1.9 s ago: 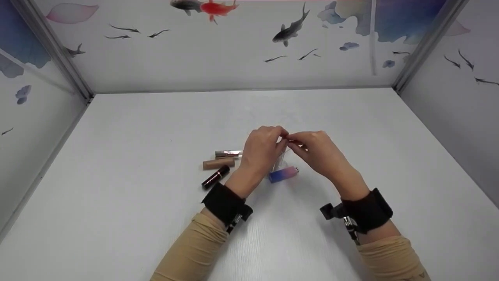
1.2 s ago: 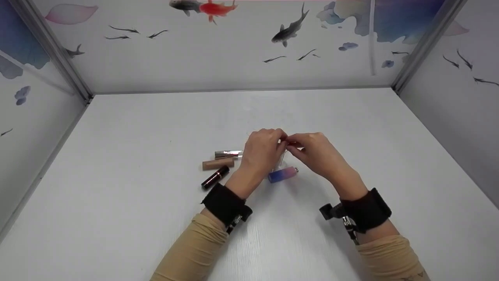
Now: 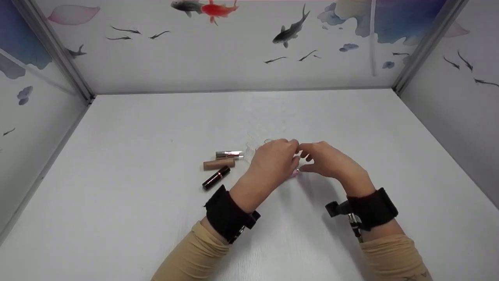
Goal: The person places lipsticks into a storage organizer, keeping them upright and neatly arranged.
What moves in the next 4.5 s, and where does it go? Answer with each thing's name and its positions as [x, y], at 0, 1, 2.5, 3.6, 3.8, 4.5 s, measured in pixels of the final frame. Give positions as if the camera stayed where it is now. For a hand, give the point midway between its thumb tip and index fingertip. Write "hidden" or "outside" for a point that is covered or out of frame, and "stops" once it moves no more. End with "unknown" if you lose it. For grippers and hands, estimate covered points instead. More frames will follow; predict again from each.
blue and pink gradient lipstick: [294, 174] [296, 170] [263, 135] [252, 137] [253, 138] [252, 143]
left hand: [298, 155] [290, 173] [273, 133] [258, 132] stops
right hand: [302, 164] [297, 176] [277, 130] [261, 130] [262, 131] [262, 136]

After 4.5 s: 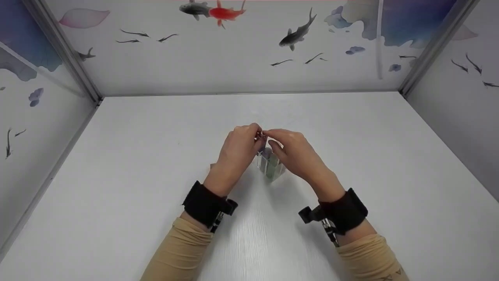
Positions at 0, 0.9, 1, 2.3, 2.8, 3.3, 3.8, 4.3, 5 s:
black lipstick with gold band: [224, 180] [224, 180] [224, 180] [224, 180] [224, 180] [225, 177] [228, 179] [233, 174] [252, 143]
left hand: [265, 137] [265, 145] [264, 145] [256, 144] [227, 175] [226, 177] [227, 184] [232, 179] [256, 145]
right hand: [270, 139] [267, 146] [267, 147] [259, 148] [241, 169] [234, 170] [237, 177] [241, 170] [262, 142]

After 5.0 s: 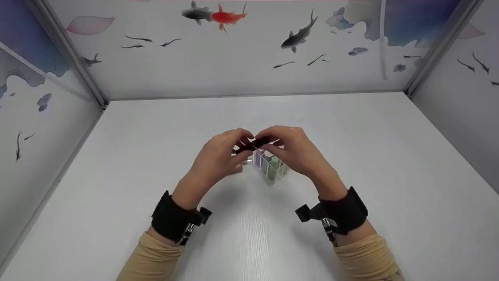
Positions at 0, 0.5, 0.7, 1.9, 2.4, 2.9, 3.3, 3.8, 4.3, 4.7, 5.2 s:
black lipstick with gold band: [253, 145] [264, 129] [270, 126] [270, 137] [269, 141] stops
left hand: [256, 148] [270, 130] [276, 125] [272, 131] [272, 136] [272, 139] [272, 141] [272, 144] [271, 143] [258, 140] [235, 153]
right hand: [263, 144] [274, 125] [278, 122] [276, 132] [275, 138] [275, 141] [275, 144] [274, 147] [274, 146] [271, 144] [248, 156]

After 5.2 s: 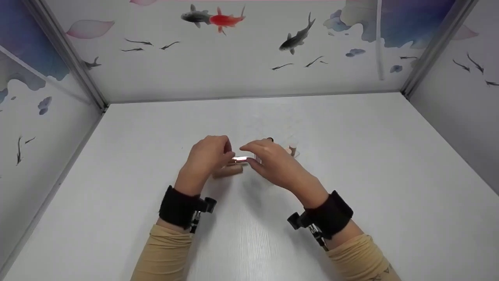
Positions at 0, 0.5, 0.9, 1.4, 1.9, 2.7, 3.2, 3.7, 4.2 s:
tan lipstick: [228, 172] [228, 172] [226, 172] [231, 176] [238, 168] [263, 138] [284, 124] [285, 132] [284, 138]
left hand: [236, 154] [230, 166] [231, 175] [232, 182] [242, 171] [267, 142] [285, 127] [283, 134] [282, 138]
right hand: [248, 157] [238, 174] [240, 181] [243, 182] [247, 167] [275, 134] [291, 120] [291, 124] [289, 130]

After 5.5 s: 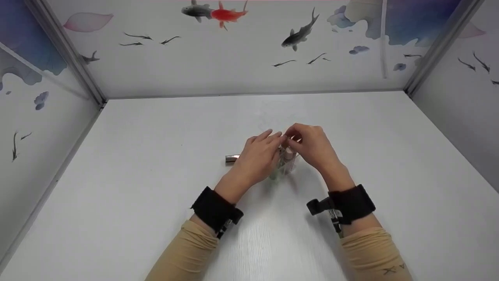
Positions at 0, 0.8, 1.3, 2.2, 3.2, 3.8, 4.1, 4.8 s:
shiny silver lipstick: [232, 160] [232, 160] [232, 160] [232, 160] [233, 164] [229, 159] [235, 147] [267, 130]
left hand: [286, 145] [285, 146] [266, 137] [226, 155] [235, 167] [237, 163] [244, 152] [273, 134]
right hand: [289, 139] [288, 141] [280, 134] [234, 161] [243, 171] [242, 163] [251, 150] [283, 124]

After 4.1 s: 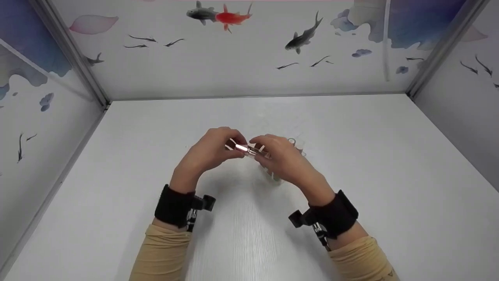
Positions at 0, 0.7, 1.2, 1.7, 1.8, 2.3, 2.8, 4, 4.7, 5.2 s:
shiny silver lipstick: [245, 149] [274, 133] [296, 129] [302, 127] [302, 128] [301, 133] [300, 134] [300, 141] stops
left hand: [248, 154] [278, 136] [296, 128] [300, 129] [299, 130] [302, 137] [300, 138] [300, 143] [301, 144] [287, 137]
right hand: [256, 152] [288, 126] [302, 120] [308, 119] [308, 121] [307, 125] [306, 127] [303, 138] [303, 140] [308, 138]

